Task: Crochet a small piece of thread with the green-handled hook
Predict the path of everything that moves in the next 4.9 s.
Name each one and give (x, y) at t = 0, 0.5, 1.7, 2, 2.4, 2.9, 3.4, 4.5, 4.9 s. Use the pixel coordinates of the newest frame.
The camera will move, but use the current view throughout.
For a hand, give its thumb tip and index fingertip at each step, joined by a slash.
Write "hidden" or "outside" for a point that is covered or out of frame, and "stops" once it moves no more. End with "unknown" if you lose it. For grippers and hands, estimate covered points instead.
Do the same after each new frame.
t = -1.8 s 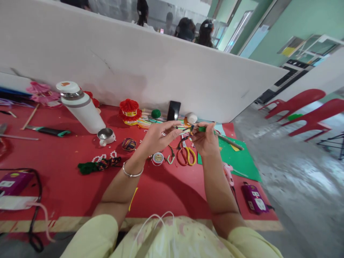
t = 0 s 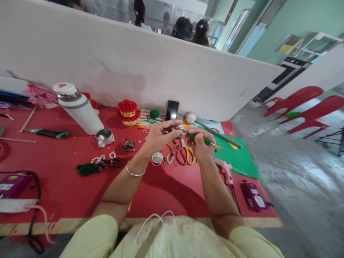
green-handled crochet hook: (201, 138) (201, 139) (198, 151) (200, 153) (202, 155) (204, 158) (199, 158) (213, 166) (223, 171)
left hand: (184, 132)/(184, 124) (182, 135)/(182, 125) (178, 133)/(180, 124) (177, 134)/(179, 125) (176, 135)/(179, 128) (181, 134)/(182, 127) (182, 132)/(181, 124) (178, 134)/(180, 126) (181, 137)/(182, 131)
right hand: (198, 133)/(190, 133) (198, 134)/(190, 135) (183, 150)/(183, 138) (185, 151)/(185, 140) (185, 153)/(185, 142) (185, 154)/(185, 143) (181, 151)/(184, 140) (182, 151)/(180, 146) (188, 154)/(185, 153)

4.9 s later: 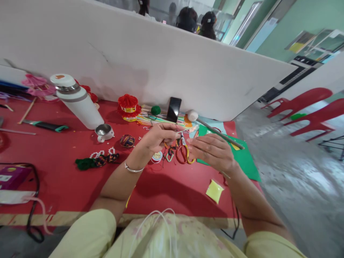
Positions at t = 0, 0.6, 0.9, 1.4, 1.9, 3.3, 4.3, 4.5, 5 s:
green-handled crochet hook: (225, 174) (207, 153) (202, 165) (203, 143) hidden (191, 154) (203, 129) (204, 128) (202, 125)
multicolored yarn crochet piece: (180, 137) (185, 139) (184, 132) (184, 135) (177, 138) (179, 127) (179, 133) stops
left hand: (182, 137)/(183, 130) (189, 138)/(188, 127) (186, 129)/(182, 121) (185, 134)/(184, 127) (179, 137)/(182, 130) (183, 130)/(181, 119) (179, 133)/(180, 127) (178, 134)/(181, 130) (173, 131)/(180, 130)
right hand: (188, 154)/(186, 153) (191, 149)/(188, 138) (182, 143)/(184, 135) (194, 143)/(189, 134) (193, 151)/(191, 139) (180, 136)/(179, 133) (192, 130)/(189, 129) (192, 132)/(188, 130) (187, 131)/(185, 130)

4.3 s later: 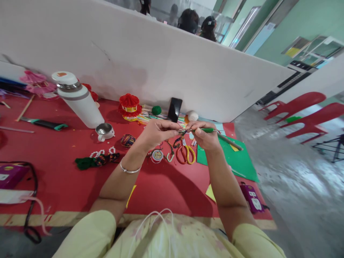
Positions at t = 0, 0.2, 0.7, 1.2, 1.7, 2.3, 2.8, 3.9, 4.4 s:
green-handled crochet hook: (206, 130) (207, 129) (206, 126) (204, 128) (195, 138) (201, 135) (199, 135) (206, 130) (206, 129)
multicolored yarn crochet piece: (182, 133) (182, 134) (180, 133) (179, 132) stops
left hand: (183, 133)/(183, 128) (181, 135)/(184, 131) (176, 132)/(183, 131) (175, 130)/(181, 130) (175, 128)/(181, 128) (173, 126)/(179, 127) (173, 125)/(179, 126) (173, 128)/(180, 125) (174, 129)/(181, 126)
right hand: (195, 131)/(192, 129) (195, 132)/(191, 130) (191, 132)/(188, 131) (189, 132)/(185, 132) (182, 134)/(178, 133) (185, 132)/(183, 132) (184, 132)/(181, 132) (189, 127)/(187, 126) (189, 127)/(187, 126)

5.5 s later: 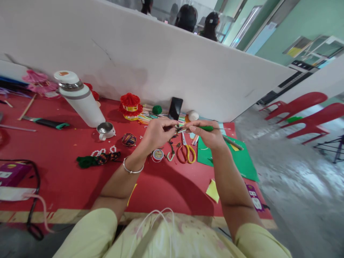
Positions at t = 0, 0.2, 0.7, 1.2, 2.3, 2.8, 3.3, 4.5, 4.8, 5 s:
green-handled crochet hook: (205, 128) (205, 128) (204, 131) (202, 132) (192, 160) (214, 145) (210, 138) (205, 139) (204, 141) (201, 145)
multicolored yarn crochet piece: (178, 129) (177, 129) (178, 128) (178, 129) (178, 126) (178, 129) (181, 135) (186, 130) stops
left hand: (173, 128)/(181, 128) (173, 128)/(180, 128) (174, 128)/(180, 126) (174, 126)/(181, 126) (179, 125)/(179, 119) (178, 130)/(178, 125) (178, 137)/(180, 134) (182, 127)/(186, 117) (189, 131)/(187, 118) (190, 130)/(186, 119)
right hand: (189, 128)/(186, 127) (188, 128)/(185, 127) (186, 129)/(183, 128) (185, 129)/(182, 129) (179, 136)/(174, 131) (187, 138)/(182, 136) (191, 139)/(186, 139) (194, 134)/(193, 130) (191, 136)/(189, 132) (187, 139)/(186, 133)

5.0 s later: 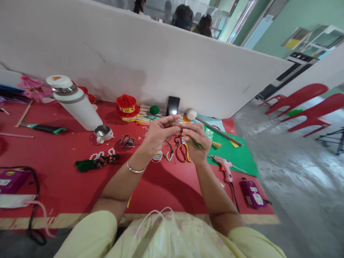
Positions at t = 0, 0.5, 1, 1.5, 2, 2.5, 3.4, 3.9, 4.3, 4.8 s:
green-handled crochet hook: (197, 144) (197, 142) (197, 143) (201, 143) (204, 146) (204, 138) (197, 140) (189, 143) (200, 136) (203, 138)
multicolored yarn crochet piece: (181, 132) (180, 130) (177, 129) (177, 131) (176, 133) (175, 136) (179, 131) (175, 128) (176, 130) (175, 133)
left hand: (185, 129)/(181, 118) (182, 129)/(179, 117) (176, 129)/(178, 121) (176, 129)/(178, 122) (176, 130)/(177, 125) (177, 133)/(178, 128) (180, 129)/(180, 121) (178, 126)/(178, 121) (176, 128)/(177, 123) (174, 132)/(176, 126)
right hand: (182, 138)/(181, 132) (181, 134)/(180, 130) (181, 141)/(180, 133) (188, 143)/(183, 138) (191, 145)/(186, 141) (201, 136)/(191, 136) (181, 132)/(186, 133) (178, 131)/(178, 128) (185, 132)/(181, 130) (187, 138)/(182, 137)

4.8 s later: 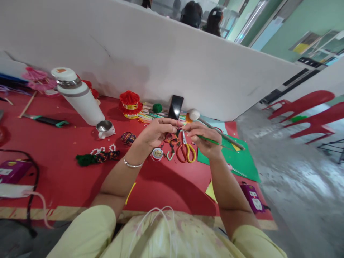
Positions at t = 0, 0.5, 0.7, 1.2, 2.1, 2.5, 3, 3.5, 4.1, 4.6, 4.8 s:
green-handled crochet hook: (207, 140) (212, 138) (211, 139) (211, 139) (209, 136) (198, 143) (207, 140) (213, 135) (205, 135) (200, 141) (200, 139)
multicolored yarn crochet piece: (178, 133) (179, 134) (179, 136) (177, 137) (181, 135) (182, 129) (180, 132) (180, 138) (186, 128) stops
left hand: (178, 131)/(180, 125) (181, 132)/(182, 127) (183, 133)/(183, 127) (179, 137)/(181, 131) (183, 134)/(183, 128) (185, 128)/(185, 119) (183, 130)/(184, 124) (178, 138)/(182, 133) (188, 130)/(186, 124) (184, 127)/(184, 118) (185, 128)/(187, 119)
right hand: (190, 138)/(185, 138) (193, 138)/(188, 138) (192, 139)/(187, 138) (190, 142)/(186, 140) (194, 137)/(190, 135) (184, 132)/(183, 128) (190, 136)/(188, 131) (195, 142)/(190, 138) (191, 128)/(189, 125) (184, 131)/(185, 126) (188, 130)/(188, 126)

